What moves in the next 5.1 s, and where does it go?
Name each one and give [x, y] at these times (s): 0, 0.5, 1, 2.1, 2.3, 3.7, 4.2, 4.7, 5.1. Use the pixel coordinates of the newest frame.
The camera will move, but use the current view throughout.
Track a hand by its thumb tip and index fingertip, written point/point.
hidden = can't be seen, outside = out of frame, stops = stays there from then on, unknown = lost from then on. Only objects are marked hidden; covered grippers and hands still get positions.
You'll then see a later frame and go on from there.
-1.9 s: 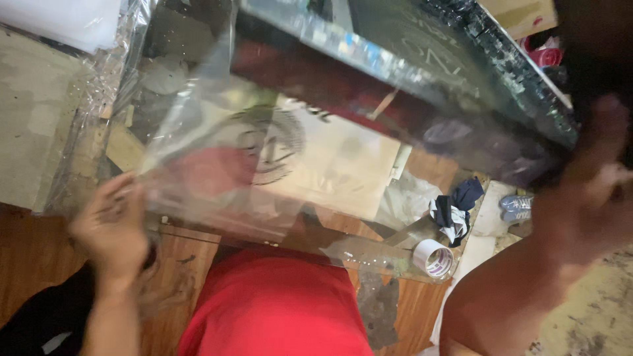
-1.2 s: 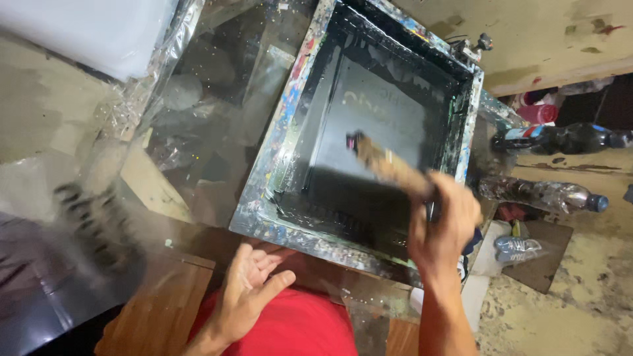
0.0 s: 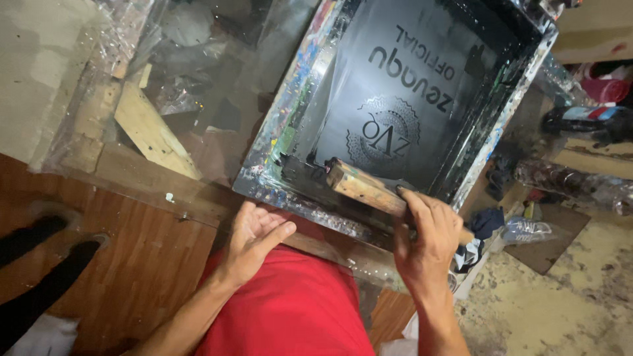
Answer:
paint-spattered screen printing frame: [401, 99] [401, 100] [396, 102] [385, 98] [382, 100] hidden [529, 110] [465, 128] [427, 123]
wooden-handled squeegee: [396, 203] [416, 139] [431, 108] [473, 35] [461, 37] hidden hidden outside [466, 227]
clear plastic zip bag: [382, 197] [382, 197] [382, 197] [382, 197] [382, 197] [382, 197] [352, 177] [125, 73] [108, 74]
left hand: [291, 227]/[266, 217] [293, 223]/[272, 214] [284, 211]/[272, 198] [283, 202]/[281, 197] [286, 213]/[265, 219] [291, 178]/[291, 175] [255, 158]/[257, 145] outside [284, 260]/[274, 210]
right hand: [401, 212]/[403, 194] [417, 151]/[420, 123] [423, 126]/[436, 93] [437, 51]/[470, 4] [450, 52]/[478, 10] unknown

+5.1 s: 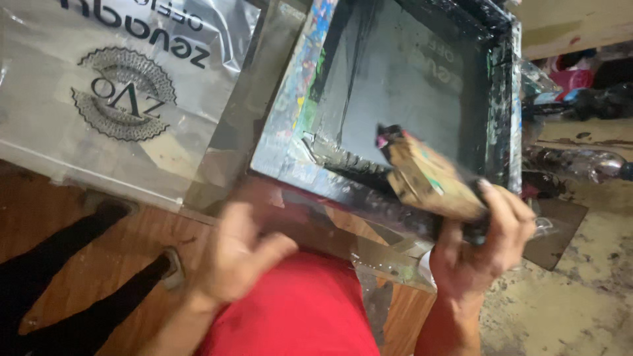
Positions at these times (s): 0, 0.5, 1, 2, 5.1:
paint-spattered screen printing frame: [401, 104] [383, 107] [377, 100] [377, 103] hidden
wooden-handled squeegee: [445, 188] [379, 187] [442, 28] [371, 168] hidden
left hand: [290, 240]/[277, 198] [300, 236]/[280, 216] [295, 226]/[270, 220] [286, 198]/[281, 192] [223, 159]/[230, 124]
right hand: [466, 202]/[487, 184] [380, 192]/[379, 166] [436, 48]/outside [362, 182]/[367, 149] unknown

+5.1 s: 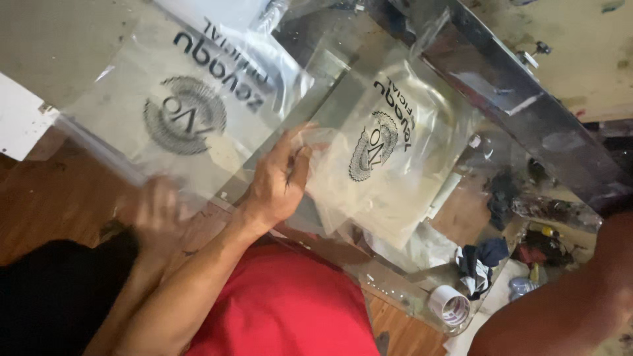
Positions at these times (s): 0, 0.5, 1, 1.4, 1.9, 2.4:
paint-spattered screen printing frame: hidden [518, 109] [455, 128] [413, 144] [414, 124] [413, 136]
wooden-handled squeegee: hidden hidden [511, 190] [439, 201] [487, 68] [446, 115]
clear plastic zip bag: [374, 148] [247, 115] [202, 123] [202, 123] hidden hidden
left hand: [305, 147]/[315, 121] [142, 110]/[138, 98] [269, 193]/[255, 158] [320, 226]/[314, 207] [328, 213]/[306, 217] [322, 218]/[305, 217]

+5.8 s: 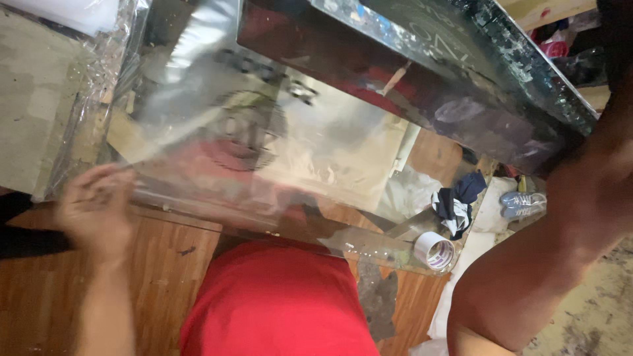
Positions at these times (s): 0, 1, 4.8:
paint-spattered screen printing frame: hidden [365, 96] [464, 51]
clear plastic zip bag: [242, 133] [160, 128] [160, 128]
left hand: [130, 174]/[112, 168] [280, 217]/[269, 204] [272, 164]/[264, 156]

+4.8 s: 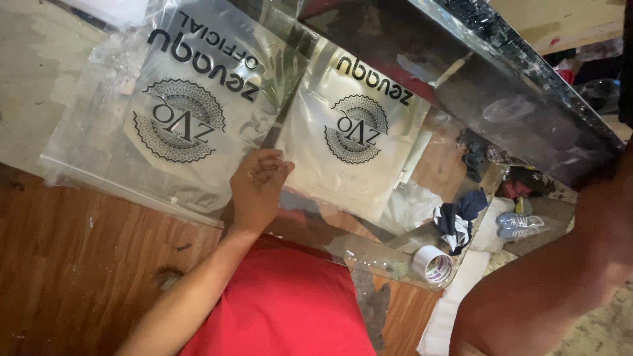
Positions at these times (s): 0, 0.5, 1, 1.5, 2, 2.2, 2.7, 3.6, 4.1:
paint-spattered screen printing frame: [480, 69] [475, 70] [469, 71] [472, 80] [446, 86] [435, 89] [380, 96] [378, 106] [374, 100]
wooden-handled squeegee: hidden hidden hidden hidden hidden [599, 83] [429, 134] [371, 172] [373, 148]
clear plastic zip bag: [355, 131] [357, 129] [360, 120] [268, 127] [115, 124] [100, 130] hidden hidden hidden
left hand: [287, 164]/[280, 156] [316, 180]/[299, 152] [297, 152]/[317, 134] [152, 137]/[170, 105] outside/[0, 163] [102, 192]/[38, 198] [296, 215]/[272, 220] [286, 207]/[279, 202] [288, 195]/[283, 196]

